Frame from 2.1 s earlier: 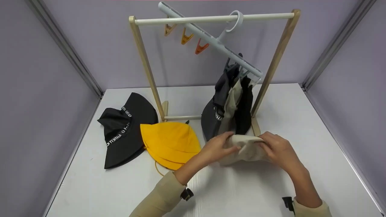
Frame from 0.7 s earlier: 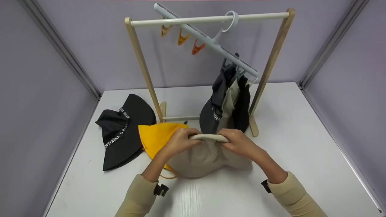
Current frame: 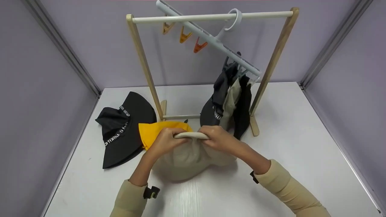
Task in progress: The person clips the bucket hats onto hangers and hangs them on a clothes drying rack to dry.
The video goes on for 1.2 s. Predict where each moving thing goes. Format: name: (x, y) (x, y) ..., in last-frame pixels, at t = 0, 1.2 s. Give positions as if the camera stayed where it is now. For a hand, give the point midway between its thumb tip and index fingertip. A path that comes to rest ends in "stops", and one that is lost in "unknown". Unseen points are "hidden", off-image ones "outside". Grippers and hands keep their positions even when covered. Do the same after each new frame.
right hand: (198, 138) (203, 45)

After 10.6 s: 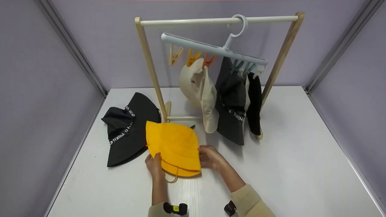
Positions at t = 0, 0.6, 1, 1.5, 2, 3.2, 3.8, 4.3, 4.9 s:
yellow bucket hat: (174, 147) (173, 144) (174, 142) (179, 135) (181, 132) (190, 124) (190, 116) (189, 108) (188, 111)
left hand: (153, 154) (162, 154) (165, 152) (169, 148) (171, 137) (187, 102) (184, 95) (181, 89) (181, 89)
right hand: (198, 148) (186, 151) (187, 149) (188, 145) (189, 143) (192, 139) (192, 136) (192, 123) (197, 61)

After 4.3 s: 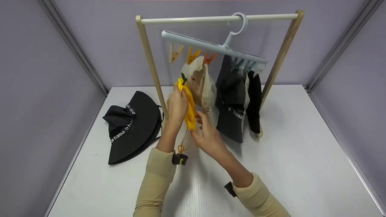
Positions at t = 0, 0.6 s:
right hand: (192, 120) (198, 59)

